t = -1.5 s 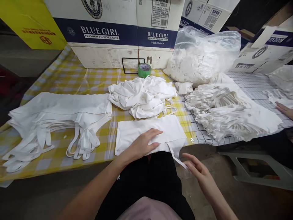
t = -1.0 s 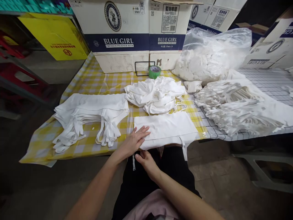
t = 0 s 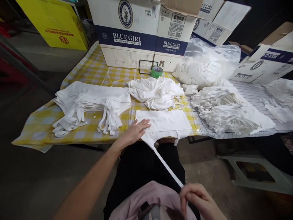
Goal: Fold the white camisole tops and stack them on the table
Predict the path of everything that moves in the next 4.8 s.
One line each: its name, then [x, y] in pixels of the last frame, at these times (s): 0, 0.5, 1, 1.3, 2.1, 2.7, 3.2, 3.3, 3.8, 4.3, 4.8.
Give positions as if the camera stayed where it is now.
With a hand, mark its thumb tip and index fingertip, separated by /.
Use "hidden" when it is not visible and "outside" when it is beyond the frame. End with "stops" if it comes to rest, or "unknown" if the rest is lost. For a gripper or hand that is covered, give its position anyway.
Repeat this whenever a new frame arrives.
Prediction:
white camisole top: [163, 125] [164, 124] [163, 122] [162, 115] [162, 119] [161, 120] [161, 119] [161, 118] [160, 118] [160, 122] [160, 124]
left hand: [144, 131]/[152, 126] [144, 131]/[151, 125] [145, 130]/[152, 123] [168, 129]/[172, 117] [162, 132]/[166, 124] [151, 131]/[155, 131] [153, 126]/[154, 127] [153, 126]/[154, 127] [153, 126]/[152, 127] [150, 128]/[152, 126] [138, 114]/[134, 116]
right hand: [186, 190]/[178, 188] [235, 202]/[230, 212] [197, 119]/[193, 122] [177, 128]/[176, 136] [163, 129]/[162, 132] [160, 128]/[159, 129] [159, 124]/[156, 125] [158, 124]/[155, 125] [155, 123]/[154, 125] [164, 141]/[159, 136] [178, 113]/[181, 114]

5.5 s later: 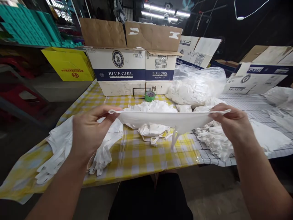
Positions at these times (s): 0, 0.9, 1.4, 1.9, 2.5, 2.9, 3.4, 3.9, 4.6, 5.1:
white camisole top: [169, 120] [159, 168] [158, 168] [43, 167] [89, 129] [93, 127] [85, 128] stops
left hand: [119, 115]/[120, 111] [122, 190]/[126, 197] [118, 190]/[121, 191] outside [63, 117]/[66, 112] [70, 119]/[68, 115] [45, 133]/[58, 127] [48, 133]/[50, 135] [46, 142]/[56, 133] unknown
right hand: [210, 115]/[211, 114] [197, 175]/[193, 177] [203, 173]/[200, 173] [119, 139]/[120, 142] [119, 118]/[119, 119] [126, 124]/[122, 119] [138, 128]/[136, 123] [139, 129]/[136, 124] [151, 128]/[148, 125] [162, 130]/[160, 127]

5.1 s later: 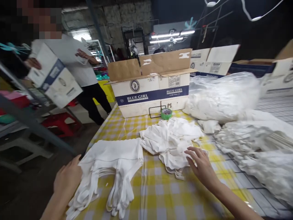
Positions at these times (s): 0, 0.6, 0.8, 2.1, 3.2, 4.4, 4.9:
white camisole top: hidden [168, 142] [167, 142] [183, 145] [210, 198] hidden hidden
right hand: [189, 158]/[186, 153] [178, 146]/[176, 143] [187, 150]/[184, 146] [195, 106]/[195, 110] unknown

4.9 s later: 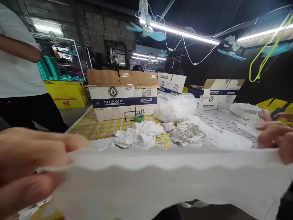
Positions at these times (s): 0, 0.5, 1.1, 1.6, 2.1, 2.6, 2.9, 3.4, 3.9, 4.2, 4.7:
white camisole top: [173, 177] [160, 204] [147, 177] [149, 175] [149, 175] [149, 174] [150, 174] [149, 167] [152, 178] [146, 173] [146, 170]

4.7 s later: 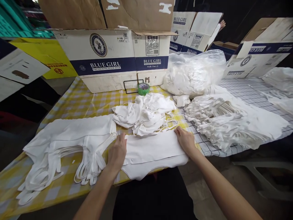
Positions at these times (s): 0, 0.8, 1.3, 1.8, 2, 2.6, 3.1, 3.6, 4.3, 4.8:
white camisole top: [153, 153] [151, 149] [151, 149] [150, 146] [149, 146] [151, 148] [152, 150] [151, 150] [151, 149] [154, 149]
left hand: [125, 140]/[125, 135] [170, 164]/[179, 157] [168, 163]/[178, 161] [161, 157]/[168, 157] [161, 156]/[168, 157] [165, 151]/[170, 146] [166, 159]/[174, 155] [171, 150]/[175, 137] [173, 150]/[175, 151] [168, 156]/[174, 150]
right hand: [176, 130]/[177, 132] [186, 157]/[181, 145] [185, 154]/[182, 143] [179, 152]/[175, 142] [180, 150]/[178, 142] [175, 150]/[172, 142] [183, 172]/[184, 165] [189, 179]/[186, 183] [247, 218]/[240, 209] [289, 207]/[280, 204]

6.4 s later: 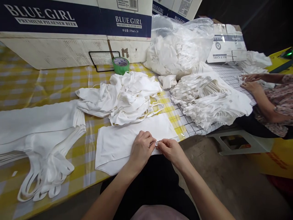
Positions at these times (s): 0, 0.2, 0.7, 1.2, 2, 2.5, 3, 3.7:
left hand: [155, 141]/[157, 143] [155, 141]/[156, 144] [155, 144]/[156, 148] [156, 143]/[158, 141] [155, 140]/[155, 143] [155, 140]/[155, 143] [155, 150]/[158, 143] [112, 169]/[121, 154]
right hand: [159, 143]/[160, 152] [159, 142]/[159, 150] [160, 145]/[161, 149] [164, 142]/[162, 145] [157, 137]/[154, 139] [158, 137]/[154, 139] [166, 152]/[166, 148] [117, 184]/[114, 187]

